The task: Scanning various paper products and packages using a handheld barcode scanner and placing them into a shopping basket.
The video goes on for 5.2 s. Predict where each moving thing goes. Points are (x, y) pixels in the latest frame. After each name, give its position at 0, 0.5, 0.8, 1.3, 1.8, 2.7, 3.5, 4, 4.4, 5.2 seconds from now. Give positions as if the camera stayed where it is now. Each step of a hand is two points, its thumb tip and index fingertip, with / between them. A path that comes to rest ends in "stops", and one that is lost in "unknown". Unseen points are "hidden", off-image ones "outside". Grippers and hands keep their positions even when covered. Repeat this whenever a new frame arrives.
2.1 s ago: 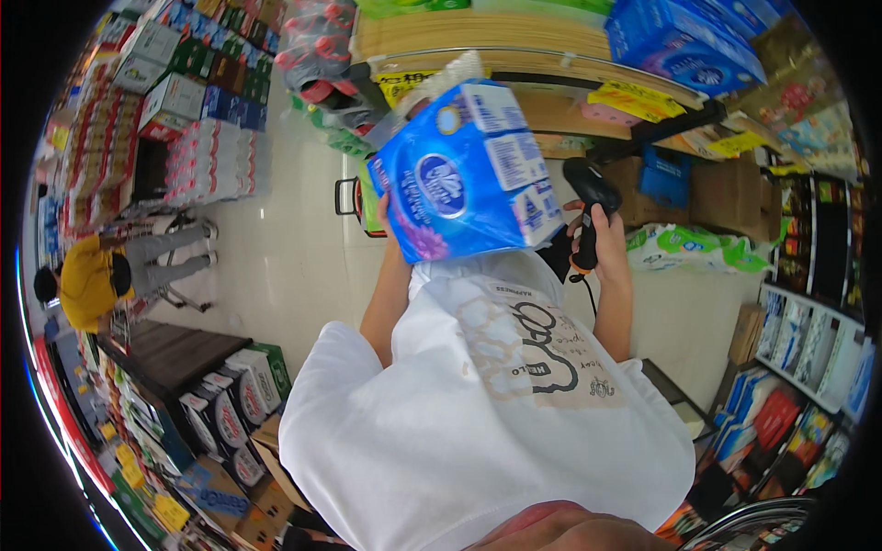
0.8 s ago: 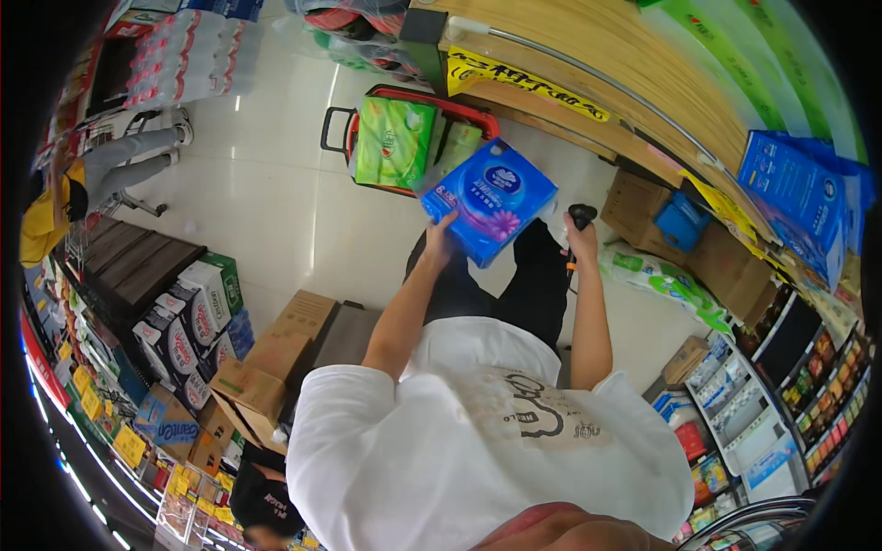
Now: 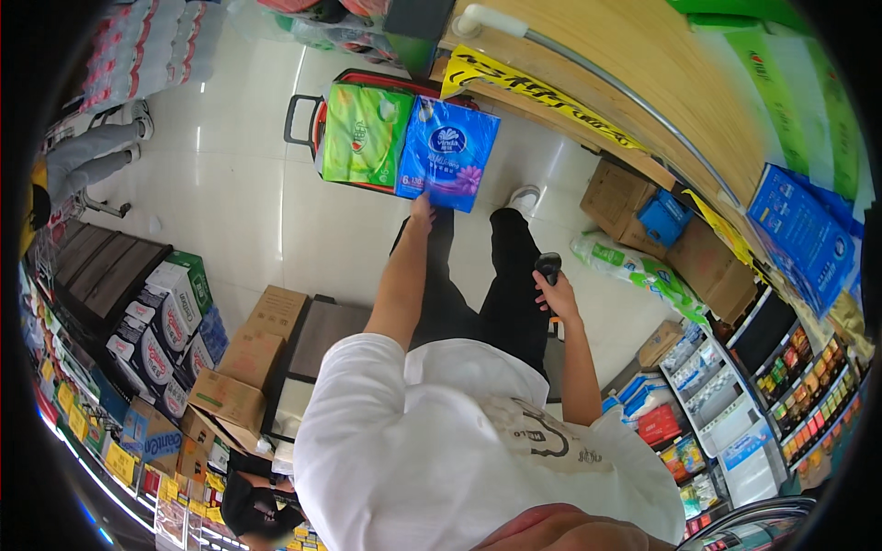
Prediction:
black handheld barcode scanner: (549, 271) (544, 259) (555, 253) (559, 240) (564, 244) (624, 253) (672, 273) (662, 267) (656, 256) (655, 253)
left hand: (423, 189)/(426, 190) (404, 181)/(405, 183) (406, 197)/(412, 201) (386, 231)/(392, 228) (395, 211)/(397, 210) (741, 306)/(745, 291) (808, 328)/(824, 330) (799, 311)/(828, 308) (638, 271)/(647, 263) (543, 171)/(539, 172)
right hand: (536, 272)/(544, 275) (535, 277)/(553, 264) (546, 272)/(563, 257) (551, 260)/(564, 246) (550, 260)/(563, 249) (614, 267)/(619, 256) (663, 282)/(661, 276) (653, 273)/(648, 277) (647, 263)/(643, 265) (643, 267)/(646, 259)

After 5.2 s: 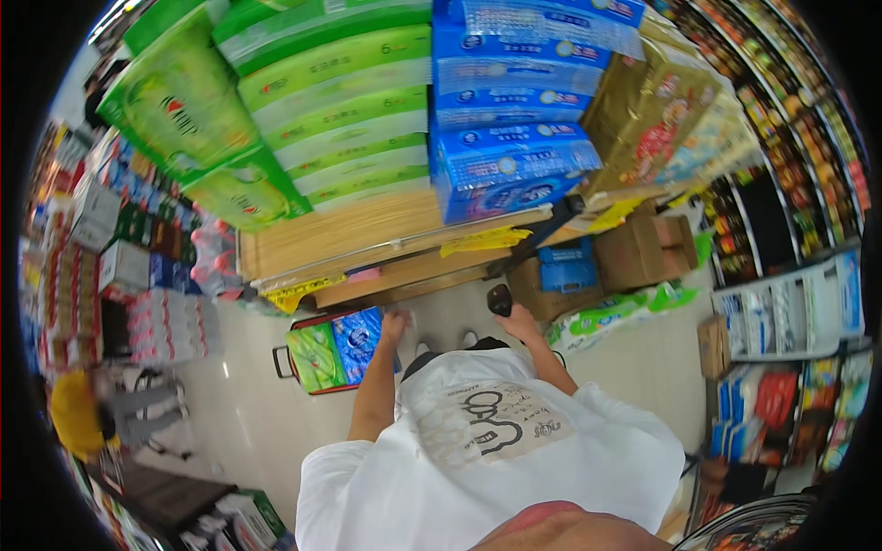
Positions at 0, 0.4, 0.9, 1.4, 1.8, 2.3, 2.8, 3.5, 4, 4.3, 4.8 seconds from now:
black handheld barcode scanner: (500, 302) (508, 343) (498, 329) (587, 280) (610, 255) (614, 259) (607, 264) (642, 284) hidden hidden hidden
gold tissue pack with red print: (655, 117) (655, 117) (655, 117) (655, 117) (655, 117) (662, 136) (684, 159) (600, 170) (515, 294) (554, 296) (526, 307)
left hand: (404, 317)/(407, 320) (400, 360)/(401, 361) (379, 390)/(384, 392) (604, 272)/(611, 261) (715, 94)/(709, 76) (709, 98)/(681, 58) (725, 135)/(712, 95) (666, 213)/(619, 113) (496, 332)/(445, 298) (566, 365)/(535, 291) (481, 300)/(457, 282)
right hand: (496, 318)/(504, 311) (505, 357)/(517, 349) (495, 342)/(506, 335) (578, 285)/(578, 287) (601, 263)/(600, 265) (607, 264)/(605, 265) (603, 271)/(601, 272) (654, 269)/(643, 263) (603, 287)/(590, 287) (596, 323)/(585, 320) (608, 336)/(599, 330)

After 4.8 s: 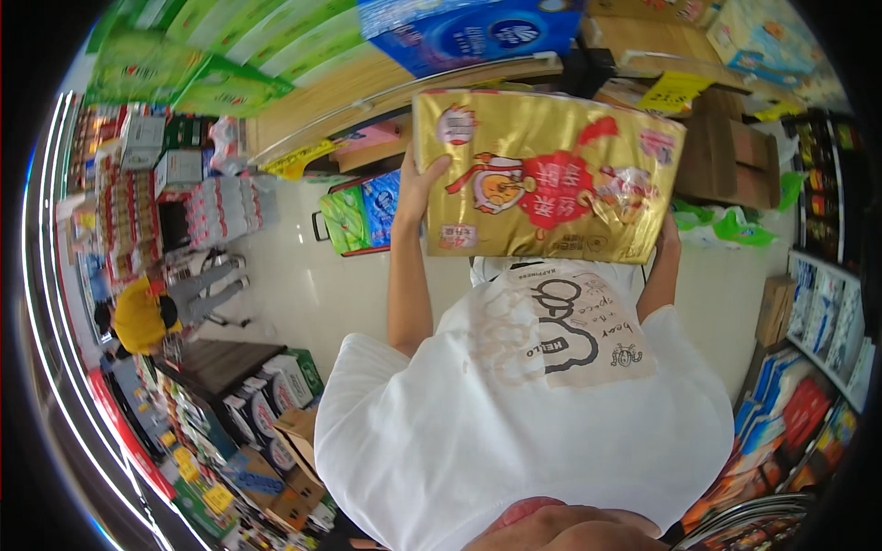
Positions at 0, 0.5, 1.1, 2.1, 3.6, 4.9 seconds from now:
black handheld barcode scanner: hidden (654, 179) (653, 191) (534, 222) (541, 234) (516, 217)
gold tissue pack with red print: (544, 179) (542, 189) (539, 208) (453, 205) (431, 259) (424, 261)
left hand: (448, 158)/(433, 137) (469, 168)/(483, 174) unknown
right hand: (641, 244)/(635, 233) (644, 180)/(640, 178) (640, 194)/(638, 192) (500, 241)/(523, 220) (509, 228)/(528, 200) (493, 212)/(507, 186)

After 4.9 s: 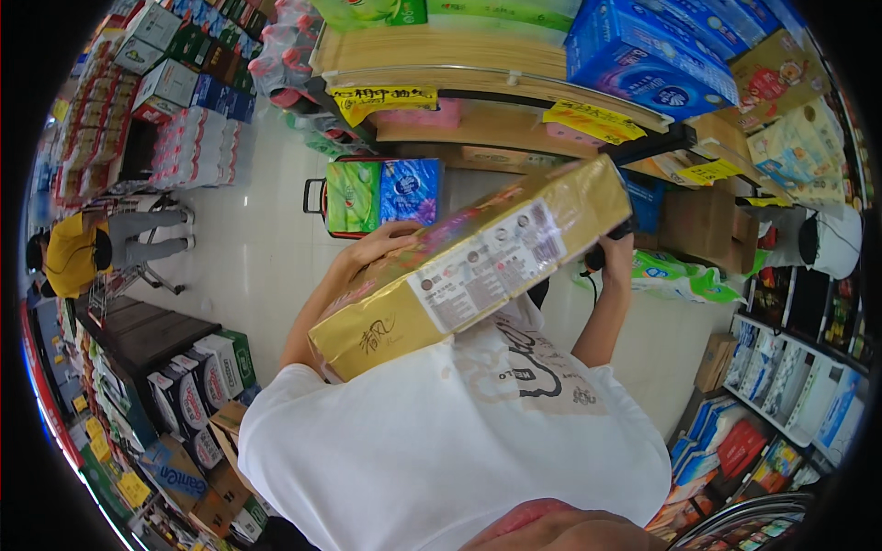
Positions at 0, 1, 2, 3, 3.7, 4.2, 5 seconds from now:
black handheld barcode scanner: (611, 237) (594, 234) (536, 213) (521, 247) (523, 251) (538, 252) (487, 218)
gold tissue pack with red print: (471, 264) (468, 206) (396, 198) (361, 183) (384, 185) (375, 186) (375, 186)
left hand: (419, 237)/(422, 226) (400, 200)/(389, 183) (377, 255)/(364, 240) (439, 219)/(427, 207) (384, 212)/(387, 214) (469, 242)/(471, 240) (387, 270)/(393, 273)
right hand: (593, 228)/(605, 208) (579, 224)/(586, 218) (522, 228)/(533, 215) (520, 267)/(526, 247) (521, 278)/(536, 258) (535, 269)/(543, 251) (499, 243)/(502, 222)

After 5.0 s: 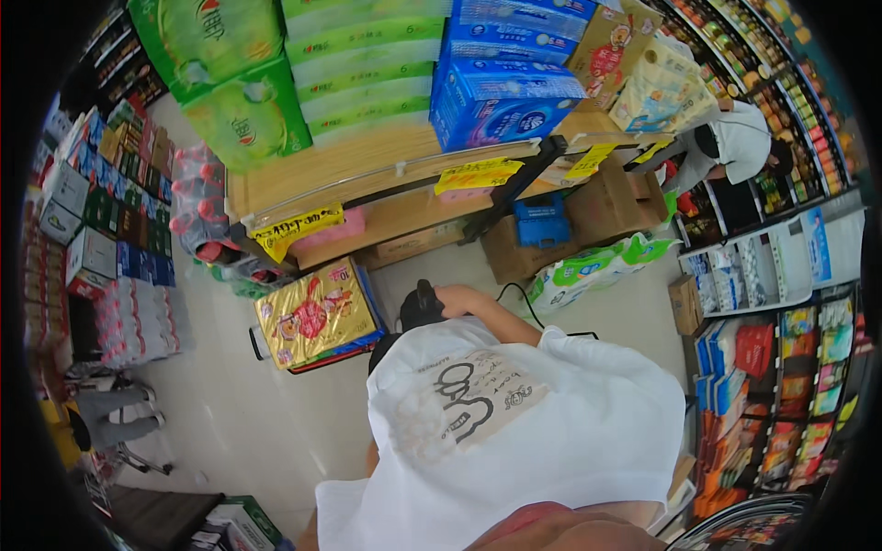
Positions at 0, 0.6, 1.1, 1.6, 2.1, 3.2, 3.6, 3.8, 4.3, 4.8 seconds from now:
black handheld barcode scanner: (426, 296) (453, 290) (482, 287) (552, 265) (575, 251) (571, 241) (585, 228) (610, 223) hidden hidden
cream and light blue cartoon tissue pack: (657, 90) (657, 90) (657, 90) (657, 90) (659, 91) (680, 101) (690, 114) (669, 106) (578, 200) (584, 205)
left hand: (357, 380)/(363, 380) (353, 339)/(358, 341) (412, 307)/(413, 309) (636, 159)/(635, 156) (674, 64)/(676, 50) (683, 106)/(678, 76) (673, 132)/(684, 99) (660, 146)/(662, 107) (593, 240)/(547, 203) (621, 248)/(584, 190)
right hand: (446, 313)/(440, 294) (466, 308)/(465, 284) (492, 308)/(487, 290) (554, 282)/(553, 267) (574, 266)/(575, 257) (570, 257)/(570, 242) (582, 241)/(584, 233) (603, 225)/(600, 225) (621, 220)/(612, 214) (614, 248)/(606, 240)

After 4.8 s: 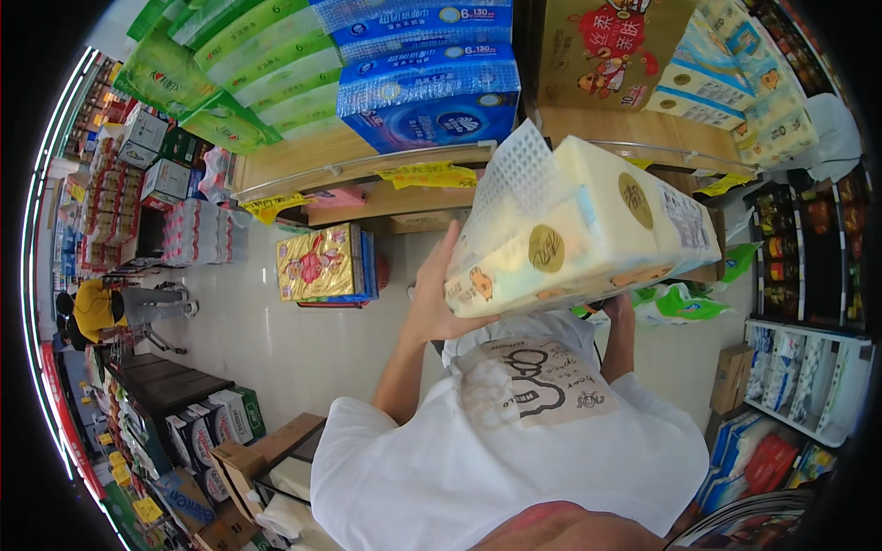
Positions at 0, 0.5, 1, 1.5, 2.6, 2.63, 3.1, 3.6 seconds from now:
black handheld barcode scanner: hidden hidden (654, 293) (691, 329) (652, 257) (655, 256) (699, 331) (657, 328)
cream and light blue cartoon tissue pack: (579, 231) (544, 246) (560, 265) (594, 276) (512, 299) (515, 299) (507, 298) (497, 297)
left hand: (500, 317)/(459, 226) (474, 277)/(449, 219) (496, 235)/(509, 241) (524, 244)/(542, 251) (541, 268)/(545, 274) (540, 269)/(544, 275) (529, 291)/(531, 296) (526, 289)/(528, 294)
right hand: (609, 297)/(608, 282) (623, 293)/(623, 279) (645, 294)/(638, 289) (670, 323)/(674, 320) (621, 352)/(639, 331) (612, 369)/(630, 347) (683, 338)/(684, 334) (649, 357)/(642, 340)

